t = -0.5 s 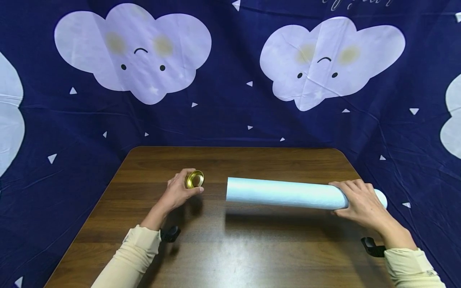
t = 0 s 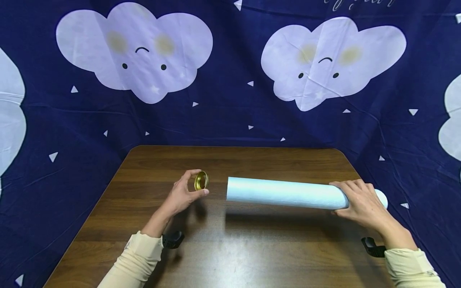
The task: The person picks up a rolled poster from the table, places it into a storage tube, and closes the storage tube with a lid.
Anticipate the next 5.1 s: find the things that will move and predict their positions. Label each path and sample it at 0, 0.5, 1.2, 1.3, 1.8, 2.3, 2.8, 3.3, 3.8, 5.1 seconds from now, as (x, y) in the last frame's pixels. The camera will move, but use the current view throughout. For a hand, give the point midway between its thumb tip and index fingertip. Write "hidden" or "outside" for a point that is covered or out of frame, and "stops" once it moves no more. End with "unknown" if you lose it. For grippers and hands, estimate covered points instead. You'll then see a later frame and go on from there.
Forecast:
round gold lid: (201, 182) (209, 185) (220, 188) (220, 188) (221, 188) (220, 190) (222, 190) (223, 193) (224, 190) hidden
left hand: (204, 181) (212, 186) (220, 189) (221, 189) (222, 190) (223, 191) (223, 194) (225, 199) (226, 195) (220, 182)
right hand: (333, 199) (333, 198) (331, 198) (332, 198) (331, 198) (331, 198) (331, 198) (331, 198) (332, 198) (323, 195)

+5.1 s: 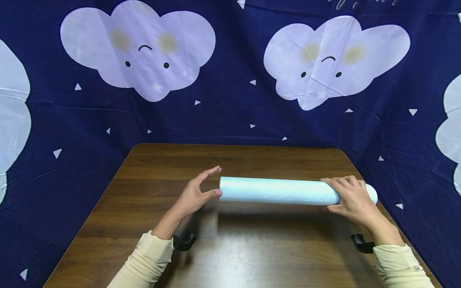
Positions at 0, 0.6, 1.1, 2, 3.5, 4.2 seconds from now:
light blue storage tube: (297, 192) (287, 191) (281, 191) (271, 195) stops
left hand: (222, 180) (226, 186) (223, 188) (218, 192) stops
right hand: (324, 194) (312, 193) (304, 193) (291, 197) stops

